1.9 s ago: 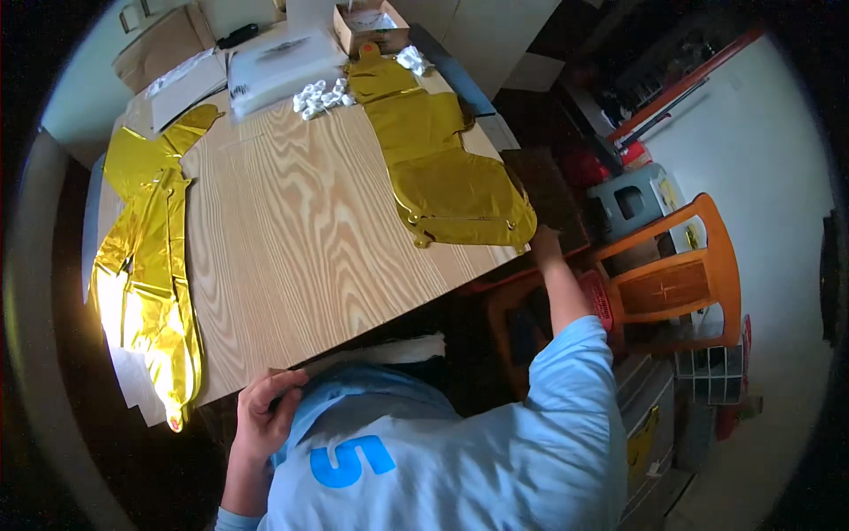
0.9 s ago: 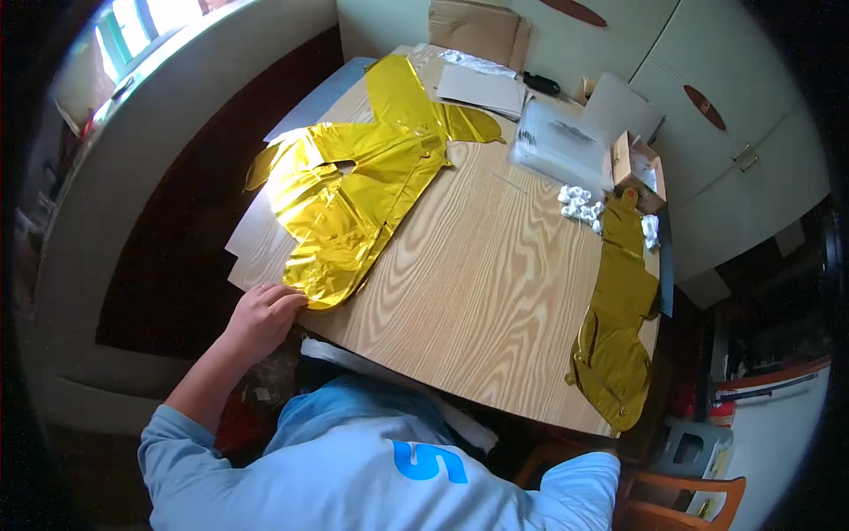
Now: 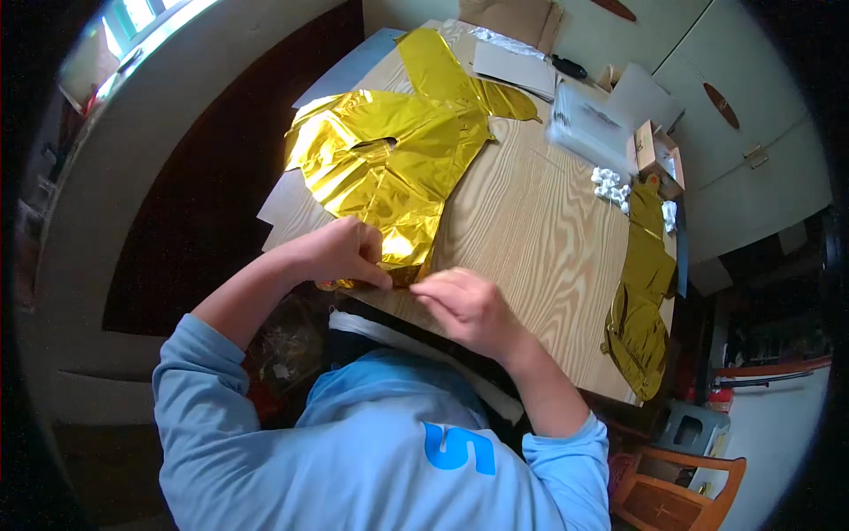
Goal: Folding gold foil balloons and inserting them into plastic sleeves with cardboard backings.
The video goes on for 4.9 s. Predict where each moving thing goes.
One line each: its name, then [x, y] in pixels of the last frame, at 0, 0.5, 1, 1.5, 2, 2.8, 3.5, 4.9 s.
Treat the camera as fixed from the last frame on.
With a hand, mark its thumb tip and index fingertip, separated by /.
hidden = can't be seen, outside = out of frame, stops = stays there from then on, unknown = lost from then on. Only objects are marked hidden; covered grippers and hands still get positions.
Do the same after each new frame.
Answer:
gold foil letter A balloon: [391, 166] [390, 162] [385, 134] [400, 130] [380, 114] [342, 117] [264, 128] [528, 271]
left hand: [384, 279]/[368, 268] [366, 189]/[363, 183] [398, 224]/[423, 175] [411, 175]/[415, 160] [354, 129]/[348, 130] [295, 112]/[296, 117] [198, 117]/[204, 119] [508, 271]/[535, 232]
right hand: [428, 302]/[426, 291] [388, 287]/[394, 274] [413, 244]/[416, 225] [404, 224]/[419, 220] [413, 200]/[431, 163] [415, 164]/[434, 132] unknown

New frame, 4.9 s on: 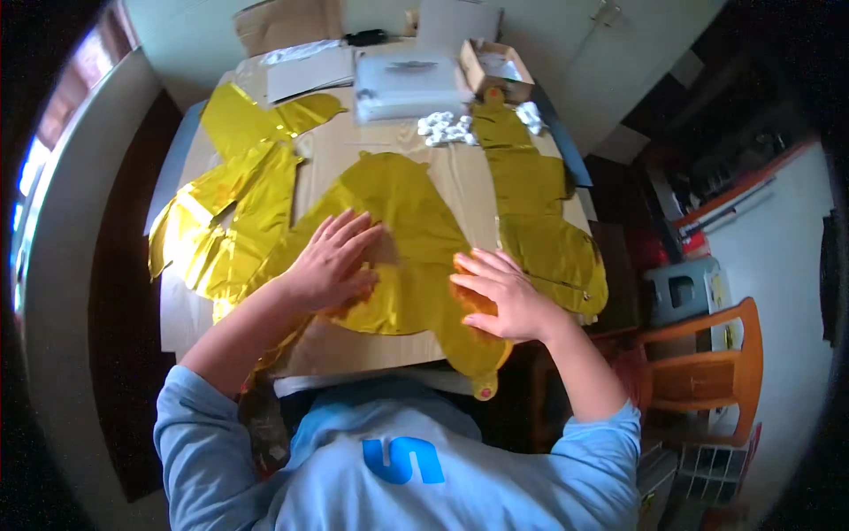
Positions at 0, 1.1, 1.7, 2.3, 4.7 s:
gold foil letter A balloon: [405, 259] [304, 296] stops
long gold foil letter balloon: [533, 212] [521, 205] [708, 210] [665, 259] [398, 246]
gold foil V-shaped letter balloon: [259, 123] [259, 123] [259, 123] [259, 123] [280, 120]
left hand: [373, 276]/[378, 225] [495, 186]/[489, 159] [515, 197]/[495, 152] [463, 191]/[465, 156] [283, 140]/[270, 106]
right hand: [471, 314]/[460, 278] [513, 145]/[515, 149] [723, 233]/[726, 224] [694, 223]/[703, 210] [310, 96]/[318, 97]

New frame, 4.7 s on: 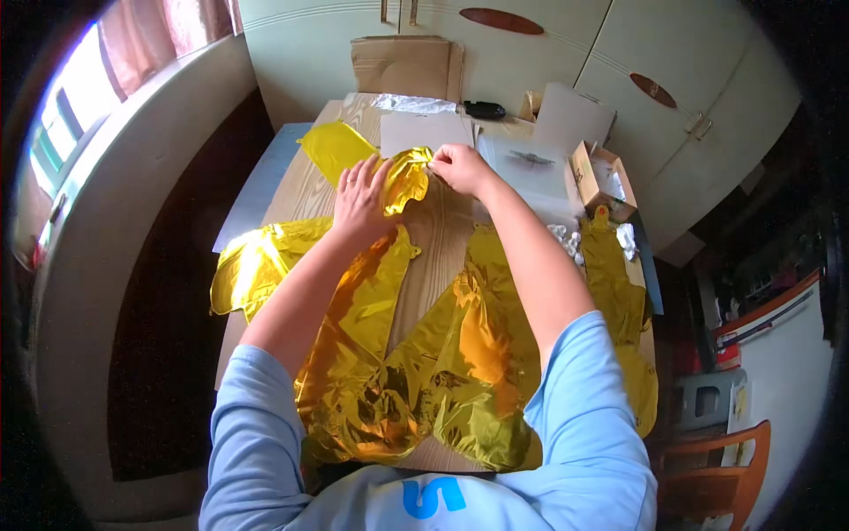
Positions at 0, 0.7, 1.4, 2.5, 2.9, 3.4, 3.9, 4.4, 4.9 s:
long white bundle of plastic straws: hidden hidden [430, 448] [430, 448] [430, 448] [430, 462] [430, 530] [441, 484] [442, 479]
left hand: [393, 206]/[387, 165] [395, 224]/[391, 194] [300, 202]/[301, 171] outside/[341, 485] [343, 522]/[354, 491] [360, 484]/[357, 447] outside/[361, 509] [360, 483]/[366, 456] [365, 476]/[369, 443]
right hand: [429, 166]/[436, 169] [469, 211]/[472, 198] [616, 518]/[616, 523] outside [516, 512]/[544, 468] [484, 501]/[491, 489] outside/[542, 502] outside/[533, 510] [571, 422]/[574, 395]

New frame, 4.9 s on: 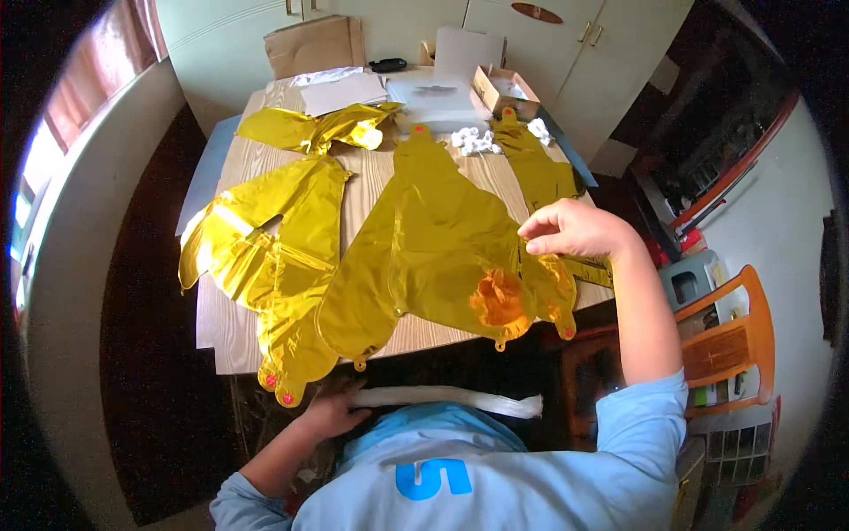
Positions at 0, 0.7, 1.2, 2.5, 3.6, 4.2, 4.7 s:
gold foil V-shaped letter balloon: [318, 130] [318, 130] [318, 130] [318, 130] [318, 130] [317, 150] [342, 131]
long white bundle of plastic straws: [444, 394] [457, 403] [422, 404] [406, 273] stops
left hand: [368, 416]/[361, 382] [369, 402]/[367, 392] [353, 414]/[352, 407] [161, 348]/[161, 340] [253, 238]/[244, 215] [302, 223]/[286, 193] [343, 179]/[332, 154]
right hand: [530, 253]/[526, 238] [554, 389]/[551, 367] [503, 416]/[498, 402] [604, 204]/[606, 218] [538, 211]/[540, 198] [364, 140]/[373, 134] [396, 132]/[407, 136]

